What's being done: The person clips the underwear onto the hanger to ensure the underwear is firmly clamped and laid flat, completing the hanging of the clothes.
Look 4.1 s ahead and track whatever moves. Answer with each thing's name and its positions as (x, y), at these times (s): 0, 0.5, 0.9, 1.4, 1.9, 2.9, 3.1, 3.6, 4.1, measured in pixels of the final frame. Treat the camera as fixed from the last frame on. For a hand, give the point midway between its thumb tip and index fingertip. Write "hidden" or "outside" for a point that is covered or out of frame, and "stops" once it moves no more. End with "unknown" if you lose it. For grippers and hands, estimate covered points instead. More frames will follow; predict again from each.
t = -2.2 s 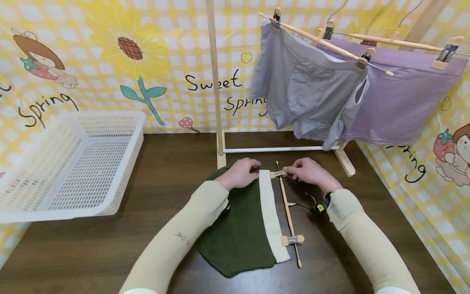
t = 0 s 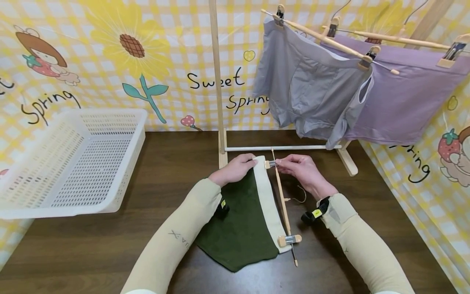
dark green underwear with cream waistband: (242, 215) (239, 213) (237, 212) (242, 209) (239, 208) (240, 196) (239, 197) (237, 195) (237, 192)
wooden clip hanger: (282, 201) (280, 202) (279, 202) (280, 200) (280, 199) (279, 192) stops
left hand: (250, 163) (250, 158) (249, 160) (251, 155) (243, 162) (223, 154) (230, 159) (250, 194) (261, 227)
right hand: (269, 162) (264, 163) (262, 162) (264, 161) (263, 159) (265, 157) (269, 157) (278, 171) (287, 208)

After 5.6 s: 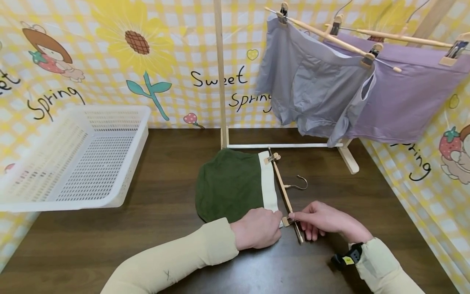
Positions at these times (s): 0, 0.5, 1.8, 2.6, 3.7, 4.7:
dark green underwear with cream waistband: (237, 189) (238, 189) (238, 190) (242, 191) (247, 201) (256, 193)
wooden clip hanger: (283, 189) (285, 187) (281, 187) (283, 185) (284, 189) (284, 173)
left hand: (267, 226) (266, 229) (270, 227) (271, 227) (212, 93) (215, 89)
right hand: (290, 222) (291, 218) (279, 208) (270, 181) (272, 186) (272, 167)

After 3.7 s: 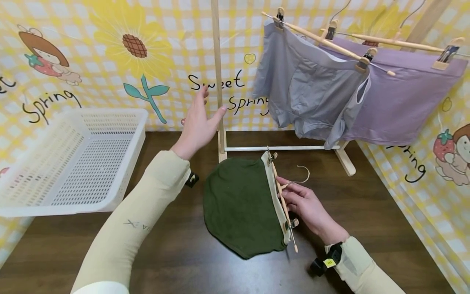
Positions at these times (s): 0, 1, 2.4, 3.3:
dark green underwear with cream waistband: (245, 204) (254, 196) (278, 112) (264, 86)
wooden clip hanger: (281, 191) (281, 175) (286, 70) (267, 43)
right hand: (270, 188) (269, 170) (269, 67) (250, 34)

